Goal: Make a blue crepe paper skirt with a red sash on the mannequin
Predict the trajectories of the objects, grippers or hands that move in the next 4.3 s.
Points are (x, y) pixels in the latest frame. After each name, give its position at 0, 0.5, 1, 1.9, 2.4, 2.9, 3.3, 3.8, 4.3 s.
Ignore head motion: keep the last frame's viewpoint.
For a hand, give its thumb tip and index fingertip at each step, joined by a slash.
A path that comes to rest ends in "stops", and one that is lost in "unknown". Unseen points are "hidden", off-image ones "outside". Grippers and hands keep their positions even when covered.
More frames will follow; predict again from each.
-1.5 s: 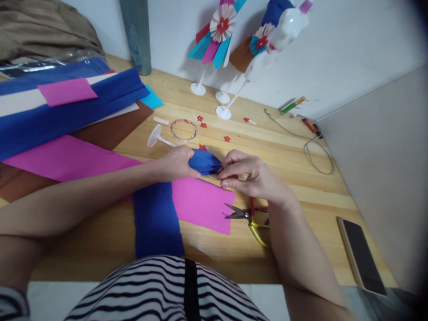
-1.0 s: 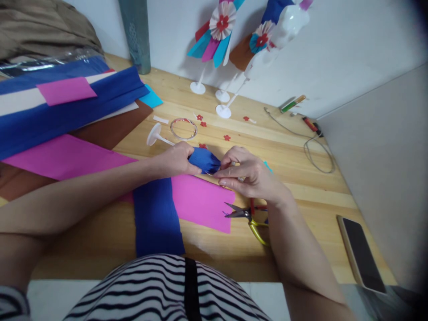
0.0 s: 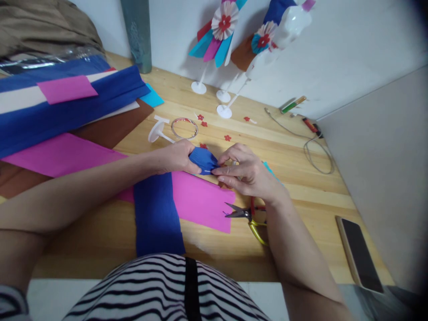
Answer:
left hand: (200, 173)/(196, 169) (200, 173)/(197, 171) (204, 173)/(198, 171) (210, 162)/(200, 169) (204, 166)/(190, 168) (206, 166)/(194, 170) (200, 170)/(187, 168) (204, 171)/(191, 171) (204, 172)/(196, 172)
right hand: (217, 180)/(211, 177) (216, 179)/(210, 178) (215, 180)/(210, 179) (215, 179)/(210, 179) (213, 180)/(209, 178) (213, 176)/(211, 178) (214, 173)/(217, 183) (212, 179)/(214, 188) (211, 174)/(214, 183)

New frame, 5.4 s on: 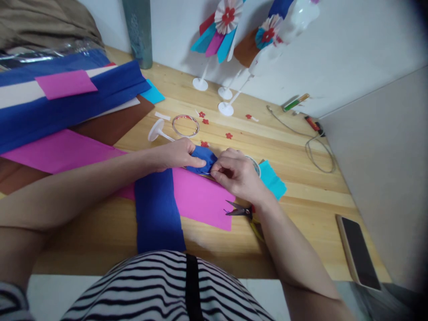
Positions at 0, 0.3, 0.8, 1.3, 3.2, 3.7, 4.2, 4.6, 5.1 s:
left hand: (206, 169)/(197, 170) (202, 178)/(192, 170) (195, 176)/(191, 170) (193, 175)/(189, 168) unknown

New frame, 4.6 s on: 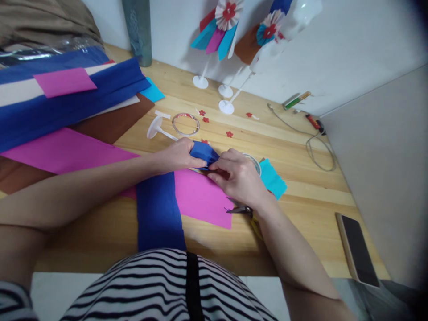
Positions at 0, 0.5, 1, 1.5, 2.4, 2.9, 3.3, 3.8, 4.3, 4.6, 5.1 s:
small mannequin on white stand with blue crepe skirt and brown top: (203, 156) (204, 155) (203, 155) (203, 156) (208, 151) (210, 151) stops
left hand: (205, 166)/(204, 166) (207, 167)/(204, 166) (206, 157)/(193, 162) (190, 165)/(186, 162) (195, 161)/(188, 157) (204, 166)/(200, 160) (204, 159)/(197, 158) (207, 155)/(195, 158) (214, 170)/(212, 163) (212, 164)/(210, 162) (214, 163)/(211, 160)
right hand: (210, 172)/(209, 174) (213, 167)/(211, 173) (211, 172)/(209, 176) (227, 168)/(224, 166) (230, 166)/(220, 151) (234, 165)/(223, 153) (236, 166)/(224, 153) (237, 168)/(223, 156) stops

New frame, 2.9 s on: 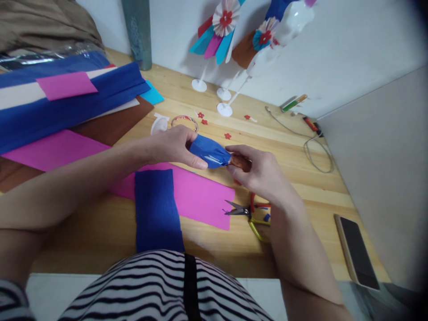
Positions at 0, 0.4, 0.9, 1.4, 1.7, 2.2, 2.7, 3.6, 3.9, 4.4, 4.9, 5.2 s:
small mannequin on white stand with blue crepe skirt and brown top: (208, 152) (210, 152) (210, 153) (210, 155) (210, 155) (210, 154) (209, 155) (208, 155) (207, 155) (204, 159) stops
left hand: (201, 168)/(198, 161) (202, 161)/(195, 159) (205, 157)/(193, 160) (212, 171)/(210, 165) (210, 166)/(208, 164) (211, 165)/(209, 162) (211, 169)/(208, 163) (212, 166)/(208, 165) (212, 167)/(211, 166) (210, 168)/(212, 168) unknown

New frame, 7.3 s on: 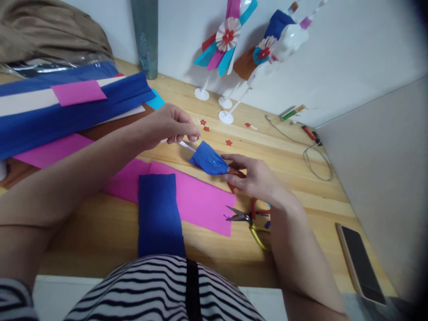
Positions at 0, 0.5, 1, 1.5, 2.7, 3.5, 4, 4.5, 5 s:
small mannequin on white stand with blue crepe skirt and brown top: (209, 160) (220, 158) (227, 120) (233, 121) (231, 113) (238, 127) (237, 128) (229, 114) (221, 101)
left hand: (199, 135)/(194, 143) (188, 153)/(188, 159) (201, 146)/(201, 146) (217, 154)/(212, 156) (219, 152)/(212, 147) unknown
right hand: (225, 176)/(218, 159) (247, 163)/(234, 142) (319, 129)/(318, 114) (261, 148)/(261, 112) (254, 164)/(236, 165) (266, 140)/(243, 150) (256, 138)/(248, 154) (259, 147)/(244, 163) (244, 143)/(240, 149)

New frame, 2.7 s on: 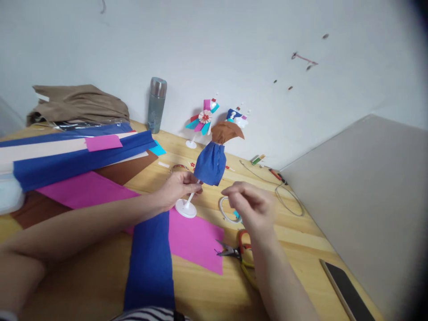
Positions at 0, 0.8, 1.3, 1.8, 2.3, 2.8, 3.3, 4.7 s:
small mannequin on white stand with blue crepe skirt and brown top: (212, 161) (215, 170) (216, 171) (210, 162) (205, 154) (210, 159) (209, 163) (213, 165)
right hand: (225, 192)/(216, 194) (229, 178)/(220, 185) (225, 177)/(223, 188) (226, 182)/(221, 194) (220, 180)/(218, 184) (204, 186)/(205, 188) (209, 184)/(213, 192) (209, 195)/(210, 203)

